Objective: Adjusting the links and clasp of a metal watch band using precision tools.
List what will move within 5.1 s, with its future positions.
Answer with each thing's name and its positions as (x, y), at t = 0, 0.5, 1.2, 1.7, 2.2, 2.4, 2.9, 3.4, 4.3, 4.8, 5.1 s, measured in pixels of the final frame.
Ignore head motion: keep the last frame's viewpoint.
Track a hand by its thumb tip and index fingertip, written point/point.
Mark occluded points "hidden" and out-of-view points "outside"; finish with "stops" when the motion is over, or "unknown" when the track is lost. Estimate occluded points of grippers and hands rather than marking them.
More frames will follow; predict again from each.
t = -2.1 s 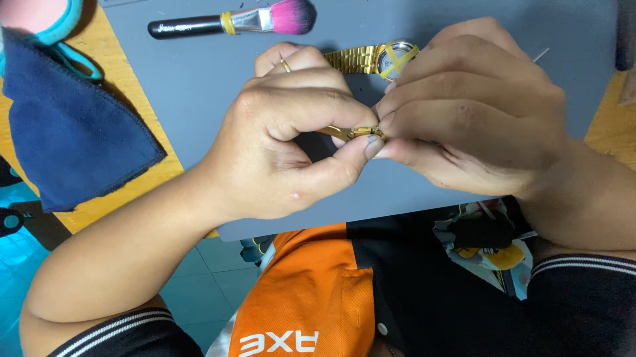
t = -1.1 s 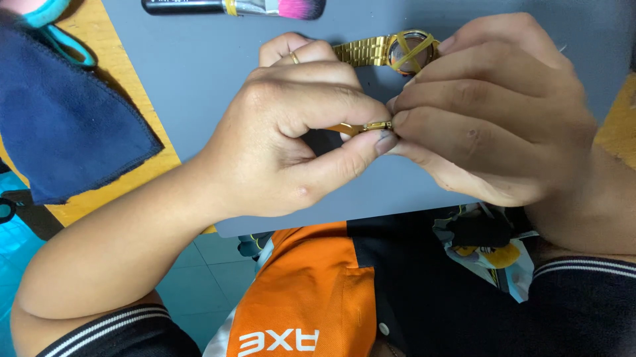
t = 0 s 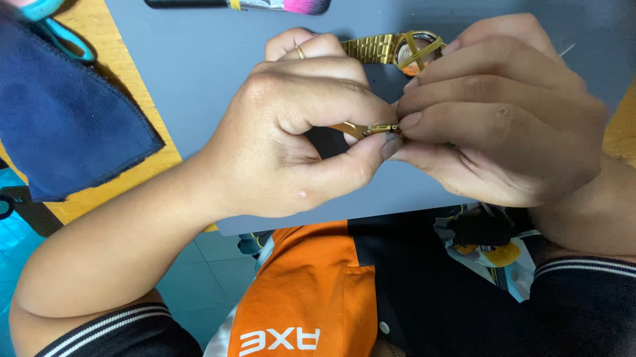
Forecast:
gold metal watch: (389, 82) (389, 82) (388, 80) (392, 77) (393, 77) (393, 77) (410, 88) (434, 105) (436, 117) (417, 81) (416, 74)
gray precision screwdriver: hidden hidden hidden hidden hidden hidden hidden hidden outside (608, 162) (584, 145)
left hand: (393, 133)/(386, 145) (392, 133)/(386, 148) (392, 131)/(392, 144) (396, 131)/(393, 142) (394, 130)/(389, 150) (395, 130)/(390, 150) (405, 142)/(393, 156) (419, 162)/(408, 168) (430, 172)/(417, 183) (414, 143)/(405, 155) (416, 138)/(408, 148)
right hand: (388, 141)/(411, 120) (392, 144)/(408, 122) (386, 141)/(408, 123) (398, 129)/(404, 123) (396, 136)/(414, 125) (397, 135)/(415, 124) (466, 154)/(508, 68) outside unknown

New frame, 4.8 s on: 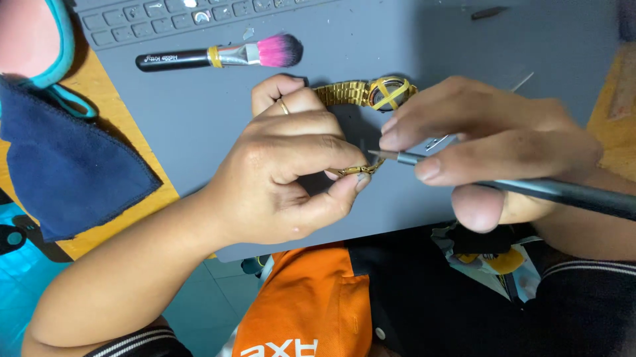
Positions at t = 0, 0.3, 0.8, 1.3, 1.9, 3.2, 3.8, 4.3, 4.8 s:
gold metal watch: (364, 117) (364, 111) (363, 111) (361, 111) (363, 109) (363, 105) (366, 104) (358, 103) (354, 102)
gray precision screwdriver: (517, 184) (497, 171) (488, 168) (481, 168) (477, 164) (476, 149) (481, 200) (470, 187) (463, 164)
left hand: (366, 171)/(360, 180) (367, 166)/(363, 173) (365, 164)/(361, 173) (364, 162)/(361, 171) (364, 155)/(362, 162) (361, 153)/(363, 159) (363, 150)/(361, 153) (354, 144)/(356, 148) (354, 146)/(357, 147)
right hand: (476, 219)/(425, 174) (454, 208)/(422, 166) (454, 195)/(419, 163) (448, 198)/(418, 163) (423, 192)/(402, 159) (430, 176)/(408, 150) (414, 209)/(403, 168) (415, 196)/(398, 159) (421, 182)/(397, 156)

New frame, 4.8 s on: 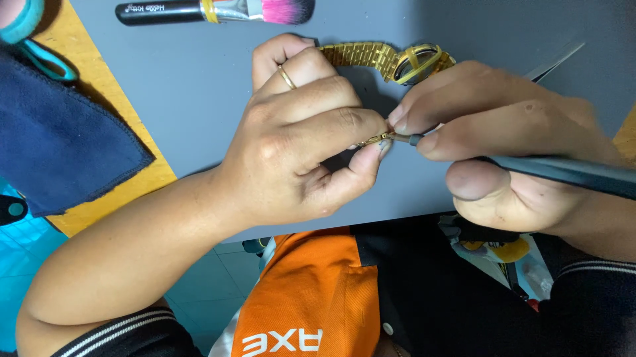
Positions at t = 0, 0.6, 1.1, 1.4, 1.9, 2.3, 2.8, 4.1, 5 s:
gold metal watch: (386, 83) (383, 78) (381, 77) (381, 76) (380, 74) (382, 74) (403, 80) (404, 85) (403, 86)
gray precision screwdriver: (517, 164) (510, 163) (494, 164) (486, 161) (486, 159) (492, 157) (570, 98) (476, 34) (476, 34)
left hand: (384, 138)/(383, 138) (389, 134)/(385, 124) (390, 131)/(386, 121) (389, 130)/(385, 122) (385, 130)/(387, 126) (387, 130)/(388, 128) (399, 138)/(396, 136) (401, 154)/(399, 142) (395, 150)/(399, 142)
right hand: (463, 183)/(430, 150) (425, 168)/(412, 138) (413, 161)/(406, 137) (425, 161)/(410, 136) (436, 162)/(414, 133) (454, 162)/(425, 133) (543, 13)/outside (409, 137)/(404, 133) (410, 133)/(411, 137)

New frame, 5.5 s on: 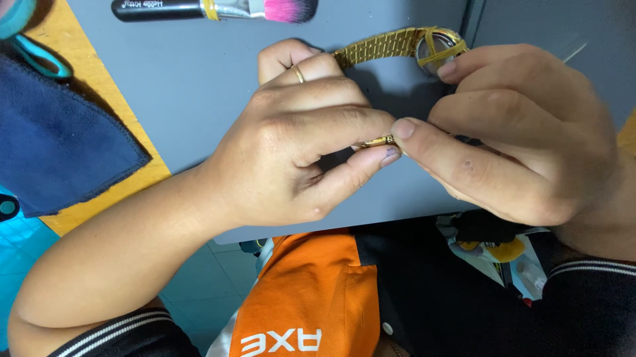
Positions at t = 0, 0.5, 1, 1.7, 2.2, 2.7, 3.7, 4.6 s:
gold metal watch: (401, 81) (403, 81) (403, 79) (398, 82) (401, 80) (412, 70) (402, 103) (405, 86)
left hand: (395, 145)/(394, 137) (384, 143)/(398, 134) (375, 123)/(395, 132) (382, 127)/(395, 132) (388, 135)/(392, 135) (398, 137)/(403, 130) (387, 123)/(366, 157) (382, 165)/(396, 155)
right hand: (413, 130)/(406, 132) (412, 129)/(403, 126) (402, 115)/(398, 104) (393, 125)/(394, 107) (403, 127)/(401, 116) (420, 131)/(410, 134) (400, 134)/(397, 101) (404, 155)/(411, 152)

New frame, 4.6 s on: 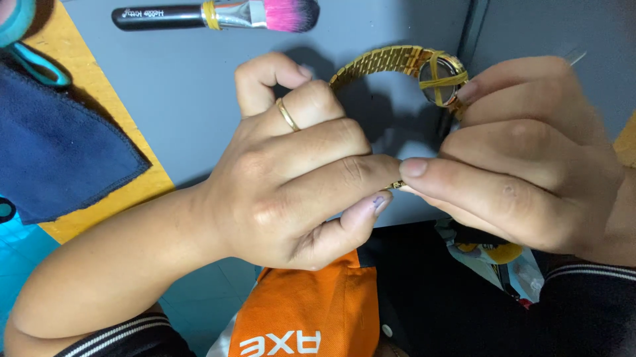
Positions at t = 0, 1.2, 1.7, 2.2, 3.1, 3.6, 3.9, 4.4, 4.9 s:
gold metal watch: (405, 99) (408, 149) (437, 243) (430, 238) (384, 235) (408, 214) (402, 201) (399, 195) (387, 194)
left hand: (382, 187)/(396, 171) (388, 206)/(367, 208) (364, 260)/(381, 239) (347, 269)/(331, 254) (370, 251)/(374, 241) (382, 232)/(365, 226) (386, 240)/(371, 228) (389, 236)/(374, 229) (339, 177)/(413, 62)
right hand: (404, 169)/(411, 166) (432, 188)/(430, 156) (459, 248)/(465, 183) (545, 222)/(508, 179) (392, 229)/(374, 195) (384, 239)/(399, 199) (380, 235)/(412, 205) (374, 228)/(413, 200) (401, 270)/(426, 259)

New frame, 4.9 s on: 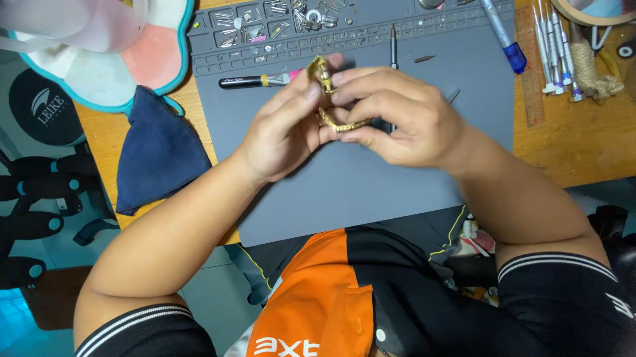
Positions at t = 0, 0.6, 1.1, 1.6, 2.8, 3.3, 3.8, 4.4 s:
gold metal watch: (330, 95) (331, 104) (322, 99) (317, 83) (354, 102) (333, 131) (347, 137) (394, 103)
red lighter: outside outside outside outside outside outside (397, 27) (513, 94)
left hand: (309, 84)/(338, 56) (343, 96)/(335, 87) (321, 76)/(329, 73) (305, 65)/(317, 55) (346, 106)/(338, 65) (333, 142)/(331, 108) (336, 158)/(340, 128) (407, 131)/(409, 77)
right hand: (342, 134)/(349, 119) (452, 21)/(458, 3) unknown

